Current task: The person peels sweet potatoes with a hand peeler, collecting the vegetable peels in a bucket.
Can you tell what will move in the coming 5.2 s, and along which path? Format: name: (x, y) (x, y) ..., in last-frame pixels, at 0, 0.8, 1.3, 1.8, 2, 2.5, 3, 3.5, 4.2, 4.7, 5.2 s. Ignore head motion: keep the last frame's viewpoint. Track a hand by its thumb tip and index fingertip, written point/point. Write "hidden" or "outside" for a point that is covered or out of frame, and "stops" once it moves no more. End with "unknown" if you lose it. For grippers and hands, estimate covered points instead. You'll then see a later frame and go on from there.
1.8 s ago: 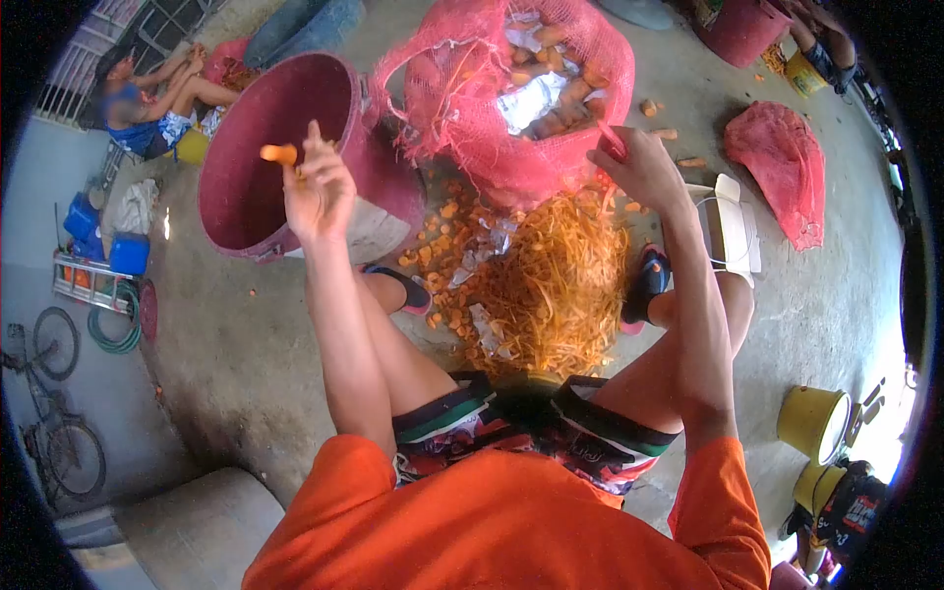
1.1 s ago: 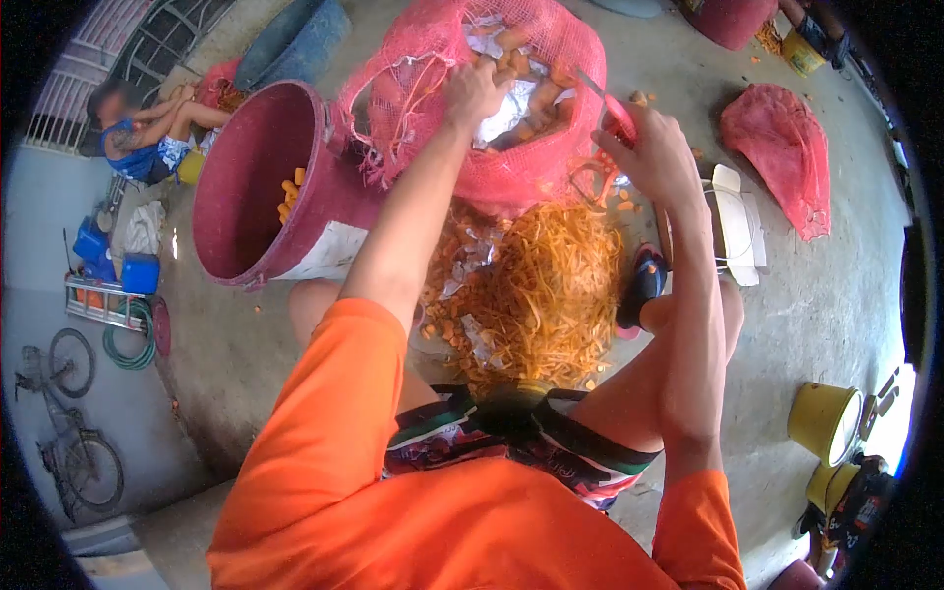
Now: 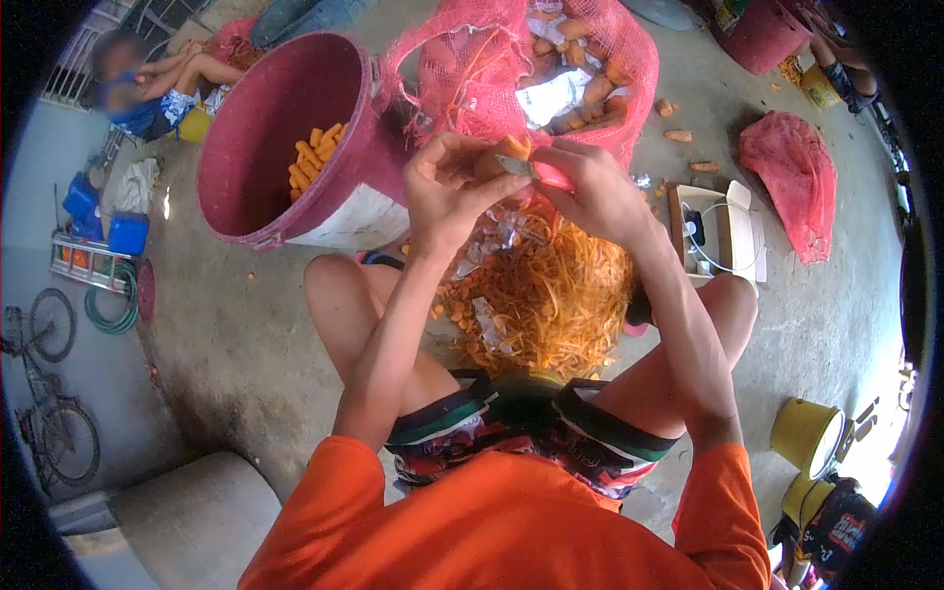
pink-handled knife: (535, 171) (663, 106) (631, 134) (642, 124) (674, 110) (676, 104) (676, 122) (658, 122) (692, 100) (697, 94) (670, 122)
orange hand peeler: hidden (597, 164) (569, 179) (580, 175) (596, 147) (598, 134) (589, 184) (573, 178) (606, 138) (608, 138) (581, 188)
short thick carrot: (501, 158) (520, 167) (535, 200) (538, 206) (534, 195) (534, 214) (533, 196) (537, 196) (537, 194) (547, 208) (550, 206)
left hand: (518, 178)/(492, 144) (532, 190)/(529, 138) (534, 237)/(528, 163) (530, 243)/(531, 165) (534, 234)/(535, 152) (532, 260)/(542, 172) (541, 242)/(538, 160) (544, 237)/(537, 164) (538, 244)/(540, 157) (541, 254)/(545, 169) (548, 236)/(548, 163)
right hand: (544, 187)/(537, 158) (598, 144)/(610, 120) (576, 176)/(575, 146) (583, 160)/(586, 138) (602, 145)/(604, 115) (605, 130)/(611, 108) (597, 165)/(598, 134) (581, 166)/(581, 140) (611, 131)/(616, 104) (619, 128)/(621, 107) (590, 173)/(593, 140)

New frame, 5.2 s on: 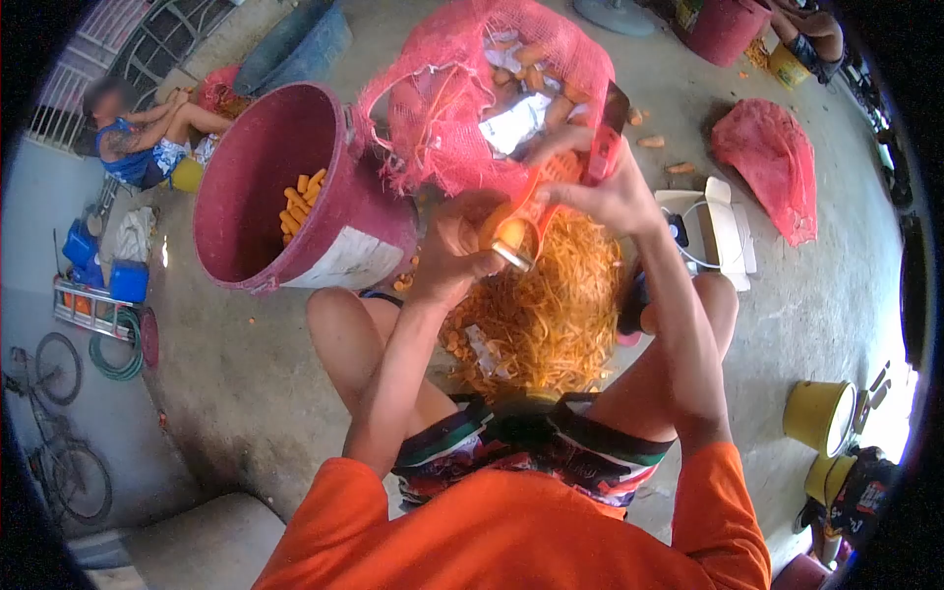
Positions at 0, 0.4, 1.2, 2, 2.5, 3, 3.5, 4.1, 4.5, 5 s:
pink-handled knife: (608, 134) (620, 114) (604, 121) (632, 111) (606, 138) (601, 139) (633, 114) (621, 106) (501, 200) (539, 172)
orange hand peeler: (531, 211) (549, 160) (538, 170) (550, 160) (535, 206) (537, 196) (556, 165) (561, 144) (506, 228) (537, 222)
short thick carrot: (504, 232) (499, 245) (492, 236) (485, 228) (489, 228) (500, 243) (509, 266) (499, 222) (463, 191) (446, 194)
left hand: (502, 259)/(502, 191) (498, 275)/(506, 201) (493, 275)/(493, 200) (486, 269)/(482, 183) (494, 271)/(487, 191) (490, 282)/(493, 206) (505, 310)/(508, 221) (488, 255)/(491, 180) (476, 208)/(453, 170) (461, 214)/(436, 185)
right hand: (538, 195)/(538, 165) (555, 160)/(555, 133) (542, 169)/(541, 149) (553, 154)/(553, 131) (544, 180)/(540, 155) (538, 188)/(537, 166) (558, 162)/(561, 142) (564, 137)/(566, 122) (521, 218)/(508, 187) (530, 187)/(542, 175)

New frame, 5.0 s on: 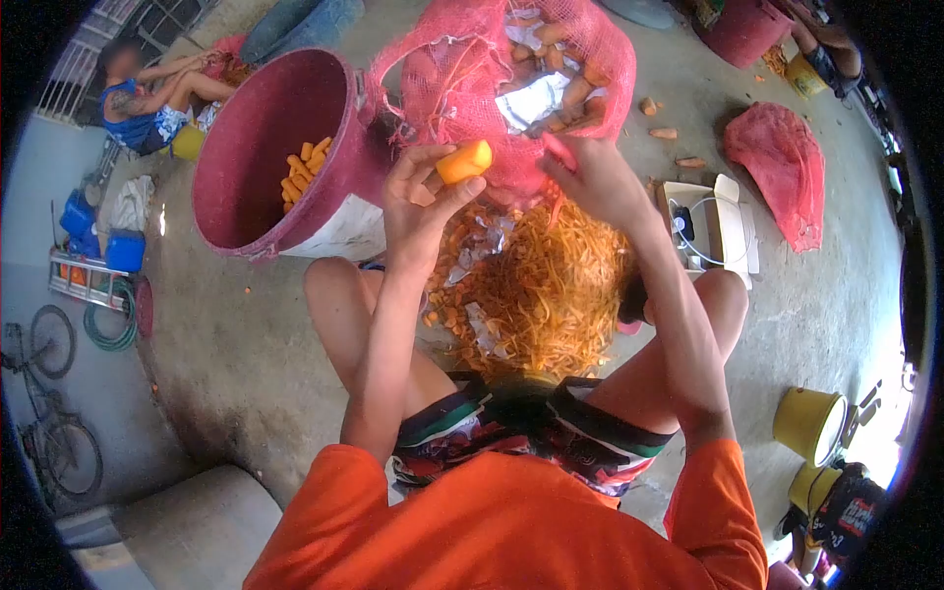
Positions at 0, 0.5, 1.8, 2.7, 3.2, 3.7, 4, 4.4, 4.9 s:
pink-handled knife: (558, 149) (517, 171) (609, 127) (669, 115) (523, 180) (516, 177) (493, 187) (482, 199) (509, 189)
orange hand peeler: (553, 199) (511, 205) (599, 178) (654, 172) (534, 221) (496, 207) (496, 221) (485, 231) (513, 223)
short thick carrot: (463, 162) (456, 150) (237, 161) hidden hidden hidden hidden hidden hidden
medium tapered carrot: hidden hidden hidden (575, 95) (500, 174) (423, 181) (437, 185) (434, 201) (463, 187)
left hand: (479, 184)/(454, 152) (459, 166)/(447, 131) (286, 174)/(284, 157) (581, 105)/(564, 94) (514, 190)/(491, 174) (443, 191)/(421, 159) (455, 191)/(441, 166) (462, 204)/(434, 188) (494, 195)/(462, 174)
right hand: (549, 163)/(560, 153) (513, 189)/(518, 175) (596, 141)/(612, 146) (667, 139)/(673, 138) (538, 200)/(528, 174) (514, 194)/(506, 175) (503, 204)/(486, 176) (495, 214)/(472, 186) (523, 207)/(507, 176)

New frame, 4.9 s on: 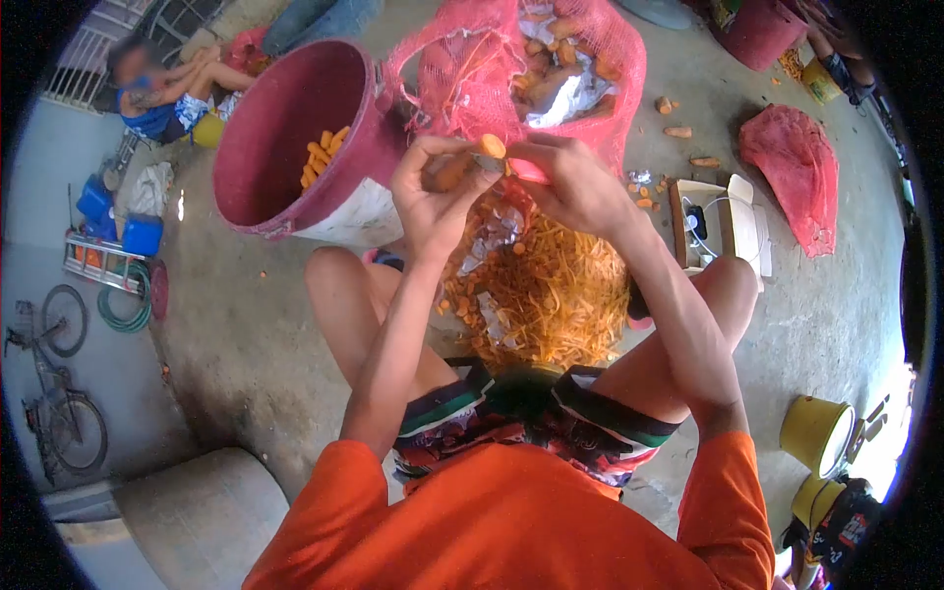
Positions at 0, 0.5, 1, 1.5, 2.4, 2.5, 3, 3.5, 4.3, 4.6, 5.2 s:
pink-handled knife: (515, 168) (601, 108) (592, 151) (616, 123) (590, 176) (593, 149) (641, 100) (597, 151) (649, 96) (655, 94) (588, 138)
orange hand peeler: (518, 201) (586, 152) (537, 175) (564, 149) (531, 196) (534, 185) (582, 136) (547, 176) (589, 122) (594, 119) (531, 172)
medium tapered carrot: (469, 162) (506, 154) (520, 189) (517, 189) (512, 187) (515, 190) (514, 190) (516, 194) (518, 195) (521, 199) (514, 174)
left hand: (498, 170)/(468, 151) (496, 145)/(499, 123) (511, 137)/(538, 139) (505, 148)/(527, 153) (508, 151)/(528, 153) (506, 156)/(530, 156) (506, 149)/(529, 155) (506, 154)/(528, 161) (512, 155)/(532, 164) (513, 159)/(531, 165) (508, 139)/(527, 139)
right hand: (527, 185)/(512, 155) (586, 123)/(593, 117) (550, 171)/(545, 141) (571, 135)/(571, 117) (547, 188)/(544, 163) (546, 175)/(544, 154) (585, 118)/(588, 102) (557, 156)/(554, 135) (593, 116)/(595, 104) (591, 124)/(591, 107) (544, 162)/(542, 143)

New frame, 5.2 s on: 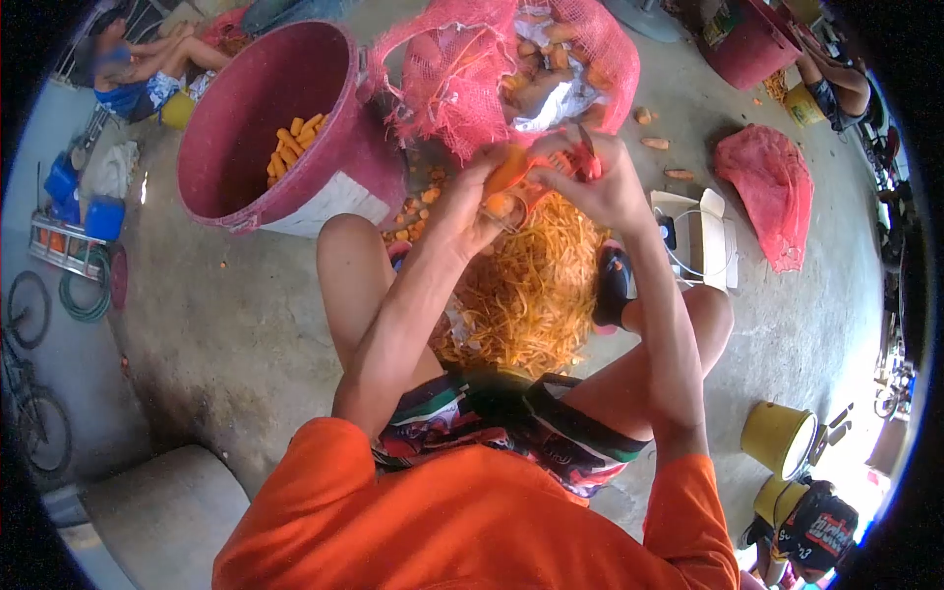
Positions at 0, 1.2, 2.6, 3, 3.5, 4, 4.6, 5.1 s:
pink-handled knife: (588, 153) (632, 132) (638, 137) (655, 129) (608, 174) (591, 156) (521, 185) (536, 188)
orange hand peeler: (525, 183) (571, 159) (580, 158) (592, 150) (551, 196) (565, 205) (551, 230) (552, 234)
medium tapered carrot: (503, 181) (513, 210) (515, 217) (514, 214) (510, 212) (512, 166) (503, 175) (510, 178)
left hand: (501, 145)/(520, 147) (506, 169)/(526, 176) (508, 175)/(531, 178) (514, 174)/(539, 177) (516, 165)/(533, 175) (488, 152)/(502, 160) (524, 201)/(516, 179) (524, 194)/(520, 187)
right hand: (539, 174)/(539, 154) (576, 153)/(577, 135) (586, 152)/(588, 134) (597, 139)/(600, 122) (554, 193)/(550, 170) (579, 176)/(581, 156) (548, 200)/(544, 181) (552, 206)/(548, 183)

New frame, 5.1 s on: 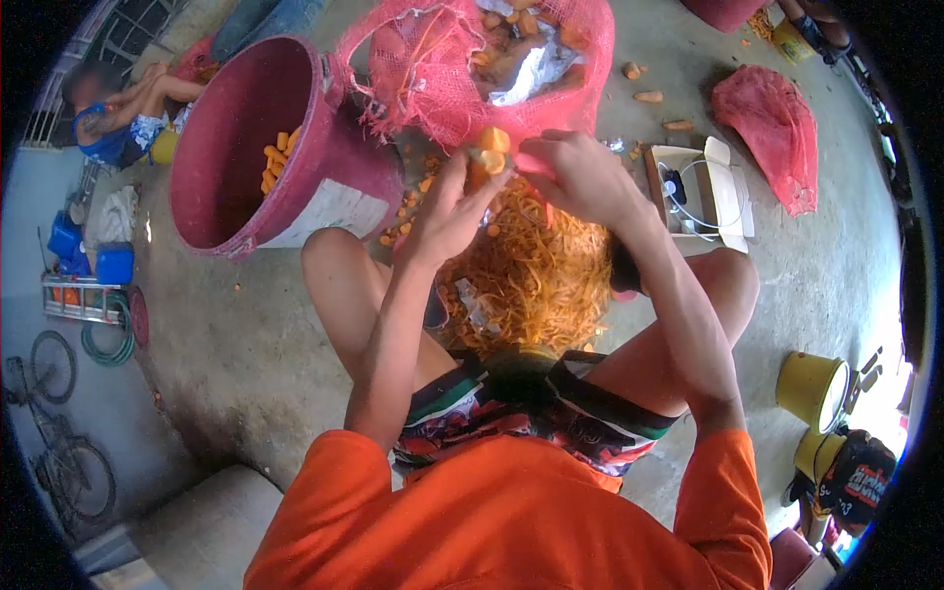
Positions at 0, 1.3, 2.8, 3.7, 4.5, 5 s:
pink-handled knife: (519, 162) (524, 165) (611, 86) (505, 208) (567, 177) (518, 219)
orange hand peeler: (544, 208) hidden (615, 145) (523, 256) (561, 223) (524, 253)
medium tapered carrot: (488, 156) (469, 162) hidden hidden hidden hidden
long unpeeled carrot: hidden hidden (521, 49) (453, 218) (468, 231) (475, 222)
left hand: (505, 171)/(501, 164) (501, 175)/(468, 138) (513, 73)/(505, 49) (458, 219)/(468, 220) (472, 211)/(482, 220) (490, 219)/(476, 221)
right hand: (539, 178)/(531, 154) (519, 172)/(513, 148) (609, 115)/(623, 103) (505, 227)/(502, 208) (559, 193)/(562, 190) (519, 232)/(516, 214)

